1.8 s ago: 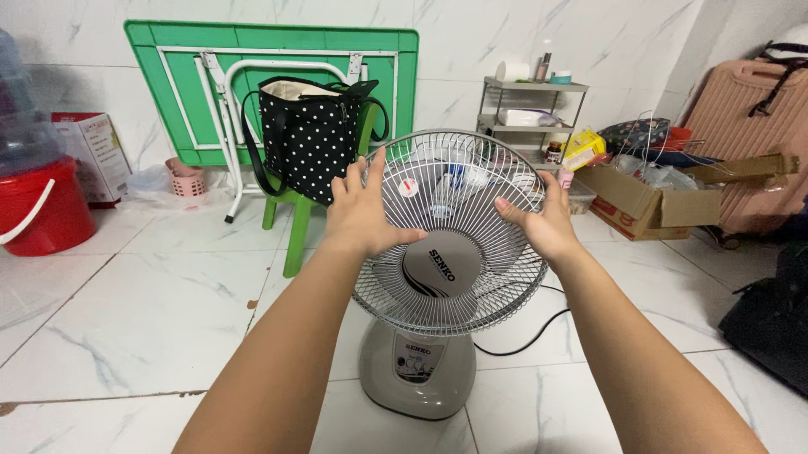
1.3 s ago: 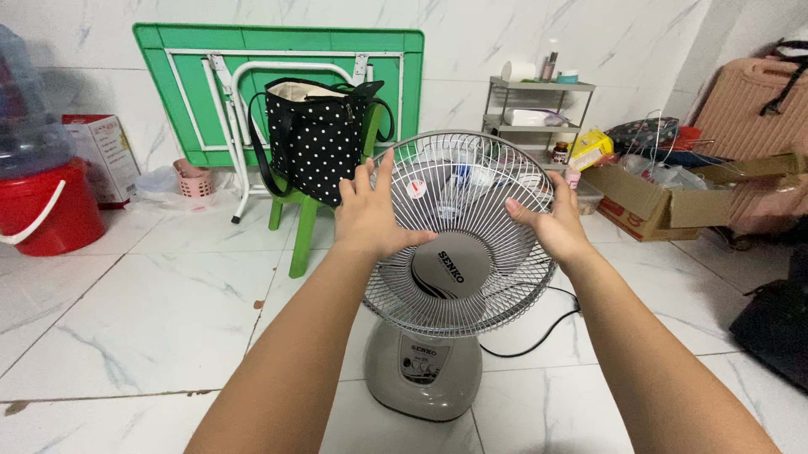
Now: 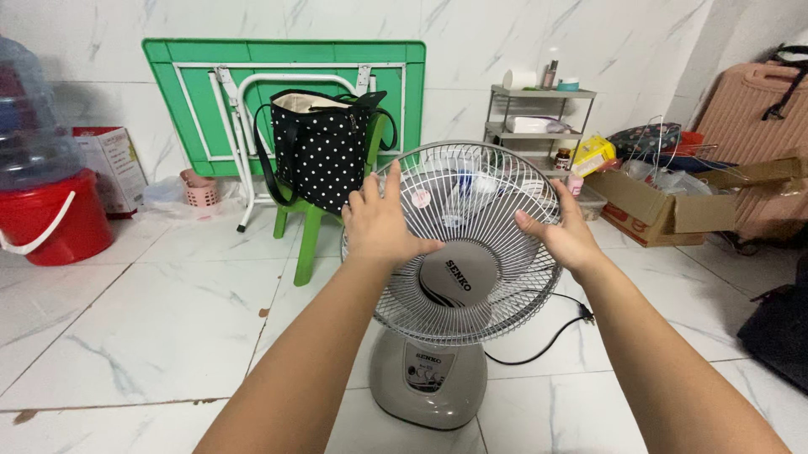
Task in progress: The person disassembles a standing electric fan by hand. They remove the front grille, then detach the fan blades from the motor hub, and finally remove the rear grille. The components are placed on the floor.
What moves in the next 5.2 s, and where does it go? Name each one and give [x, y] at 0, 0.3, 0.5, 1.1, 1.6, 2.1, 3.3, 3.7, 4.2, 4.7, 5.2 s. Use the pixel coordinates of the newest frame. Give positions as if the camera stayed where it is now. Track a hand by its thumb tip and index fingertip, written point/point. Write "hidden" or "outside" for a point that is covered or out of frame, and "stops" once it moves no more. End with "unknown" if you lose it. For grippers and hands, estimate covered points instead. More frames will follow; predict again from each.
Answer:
round wire front fan grille with grey rim: [460, 253] [462, 253] [466, 249] [468, 252] [477, 248] [474, 251] stops
left hand: [438, 252]/[390, 159] [445, 248]/[401, 162] [438, 249]/[403, 157] [426, 226]/[389, 176] [452, 222]/[417, 183] [389, 222]/[377, 229] [425, 253]/[379, 236] [420, 253]/[375, 238] [405, 246]/[367, 223] [450, 217]/[407, 163] [448, 219]/[414, 169]
right hand: [516, 218]/[555, 182] [525, 214]/[555, 182] [524, 204]/[552, 165] [498, 170]/[504, 141] [516, 156]/[511, 134] [488, 170]/[469, 138] [442, 213]/[466, 142] [437, 213]/[465, 142] [421, 212]/[456, 141] [423, 191]/[450, 146] [419, 193]/[453, 149]

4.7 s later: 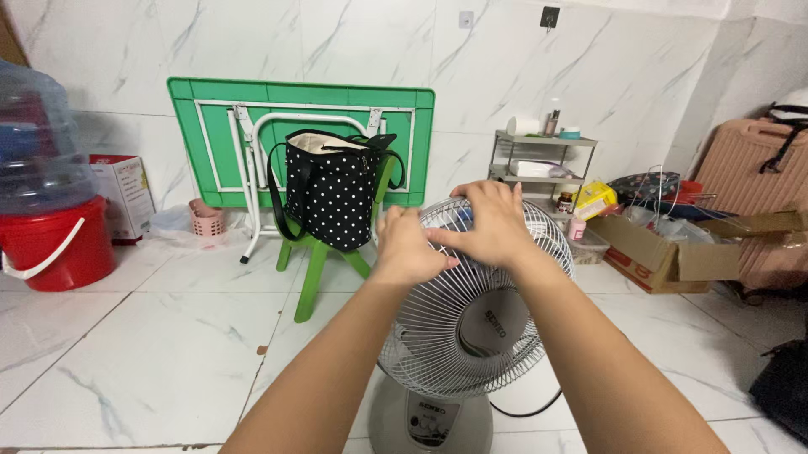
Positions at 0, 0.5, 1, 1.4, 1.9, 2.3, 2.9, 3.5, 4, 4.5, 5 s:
round wire front fan grille with grey rim: [481, 303] [480, 305] [464, 301] [455, 305] [460, 304] [461, 306] [452, 309] [452, 311] [451, 306] [448, 303] [445, 300]
left hand: [456, 264]/[414, 209] [454, 267]/[421, 215] [426, 255]/[403, 203] [468, 232]/[448, 182] [469, 232]/[457, 191] [492, 234]/[468, 188] [509, 235]/[505, 206] [519, 273]/[509, 213] [522, 270]/[526, 215] [548, 307]/[552, 239] [548, 297]/[554, 249]
right hand: [430, 238]/[456, 194] [425, 239]/[460, 197] [467, 210]/[489, 190] [470, 211]/[480, 195] [472, 217]/[489, 192] [516, 233]/[521, 214] [507, 237]/[522, 217] [523, 280]/[545, 243] [527, 277]/[549, 242] [543, 309]/[555, 290] [537, 313]/[566, 293]

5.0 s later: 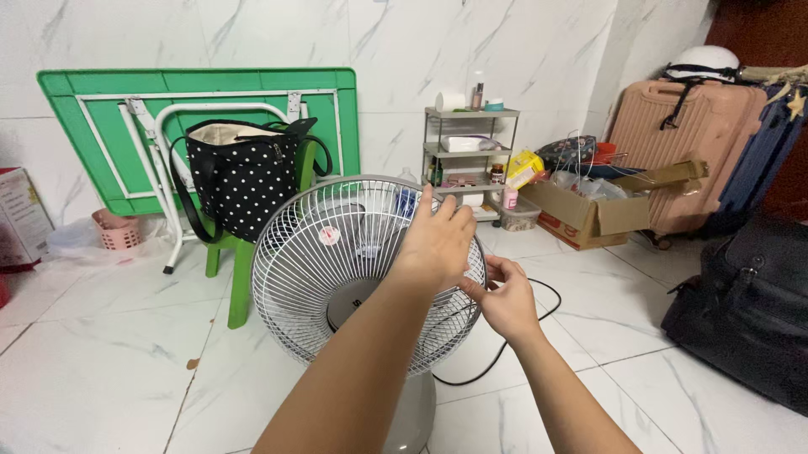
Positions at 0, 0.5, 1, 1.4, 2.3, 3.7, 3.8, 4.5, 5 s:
round wire front fan grille with grey rim: [366, 284] [370, 287] [364, 285] [365, 290] [328, 368] outside outside outside [310, 434]
grey electric fan body with blades and rear grille: [376, 344] [380, 347] [378, 346] [376, 348] [372, 307] stops
left hand: [465, 267]/[467, 218] [472, 288]/[489, 235] [473, 296]/[481, 255] [485, 302]/[498, 263] [399, 387]/[412, 321] outside outside [372, 417]/[372, 413] [359, 401]/[364, 371]
right hand: [458, 283]/[486, 260] [462, 314]/[479, 295] [460, 314]/[477, 293] [458, 328]/[477, 309] [459, 355]/[451, 358] [423, 406]/[431, 395] [418, 423]/[423, 404] [384, 430]/[385, 410] [377, 433]/[370, 395]

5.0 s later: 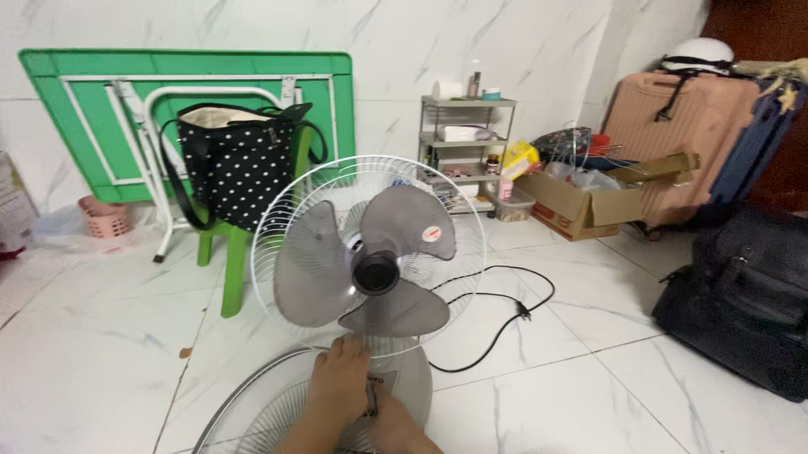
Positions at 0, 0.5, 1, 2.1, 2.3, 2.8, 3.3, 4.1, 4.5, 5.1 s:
round wire front fan grille with grey rim: [309, 419] [291, 428] [268, 437] [379, 433] [388, 427] [388, 428] [387, 411] [394, 413] [391, 398] [406, 404]
left hand: [359, 387]/[363, 357] [363, 376]/[365, 362] [333, 381]/[334, 365] [366, 351]/[369, 335] [373, 350]/[389, 321] [377, 344]/[384, 330] [369, 339]/[376, 320] [366, 340]/[361, 325] [348, 359]/[351, 335] [397, 373]/[392, 320]
right hand: [375, 418]/[368, 381] [359, 407]/[360, 383] [345, 399]/[342, 369] [404, 342]/[402, 334] [419, 334]/[416, 329] [421, 337]/[415, 326] [424, 326]/[430, 313] [436, 326]/[444, 326] [468, 331]/[474, 326] [442, 338]/[447, 327]

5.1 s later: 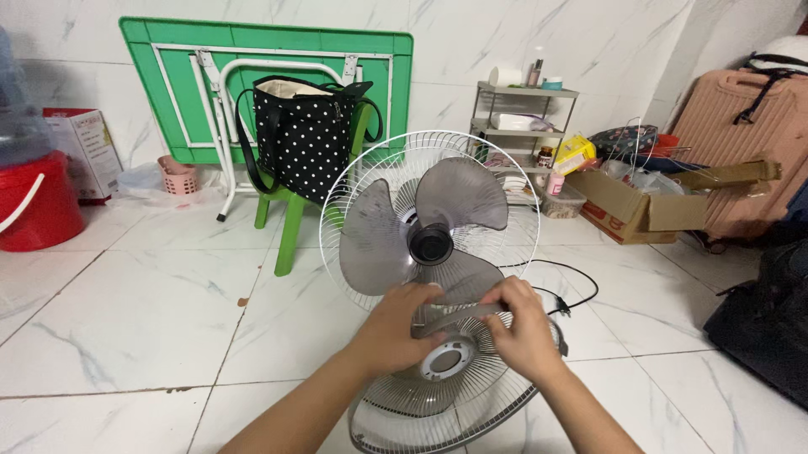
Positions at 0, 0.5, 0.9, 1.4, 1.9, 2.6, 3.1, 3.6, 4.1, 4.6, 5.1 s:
round wire front fan grille with grey rim: [447, 368] [453, 365] [456, 365] [457, 373] [459, 370] [447, 382] [438, 383] [440, 381] [439, 383] [456, 409] [459, 426]
left hand: [442, 339]/[441, 292] [437, 323]/[454, 296] [444, 324]/[453, 300] [438, 317]/[443, 301] [437, 316]/[432, 294] [402, 294]/[391, 309] [431, 310]/[420, 305] [447, 317]/[444, 318] [452, 313]/[446, 291] [459, 330]/[457, 330] [465, 336]/[452, 347]
right hand: [484, 315]/[489, 305] [492, 311]/[503, 305] [488, 310]/[501, 307] [472, 315]/[486, 306] [485, 308]/[495, 300] [537, 304]/[542, 303] [482, 308]/[489, 302] [496, 309]/[503, 309] [481, 317]/[488, 311] [488, 320]/[491, 325] [489, 327]/[493, 336]

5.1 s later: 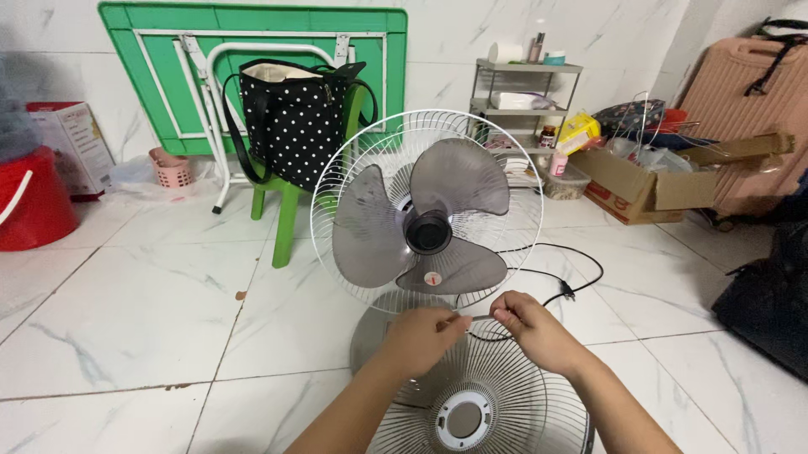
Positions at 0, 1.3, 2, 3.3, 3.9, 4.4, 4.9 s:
round wire front fan grille with grey rim: [463, 412] [460, 408] [468, 411] [433, 360] [444, 363] [452, 348] [454, 356]
left hand: [468, 322]/[455, 332] [487, 319]/[469, 322] [492, 326]/[474, 330] [472, 300]/[462, 286] [455, 258]/[434, 267] [434, 227]/[420, 240] [446, 224]/[437, 229]
right hand: [493, 311]/[496, 321] [517, 317]/[512, 316] [521, 321]/[517, 317] [492, 301]/[483, 286] [491, 263]/[489, 251] [509, 226]/[508, 228] [509, 212]/[505, 226]

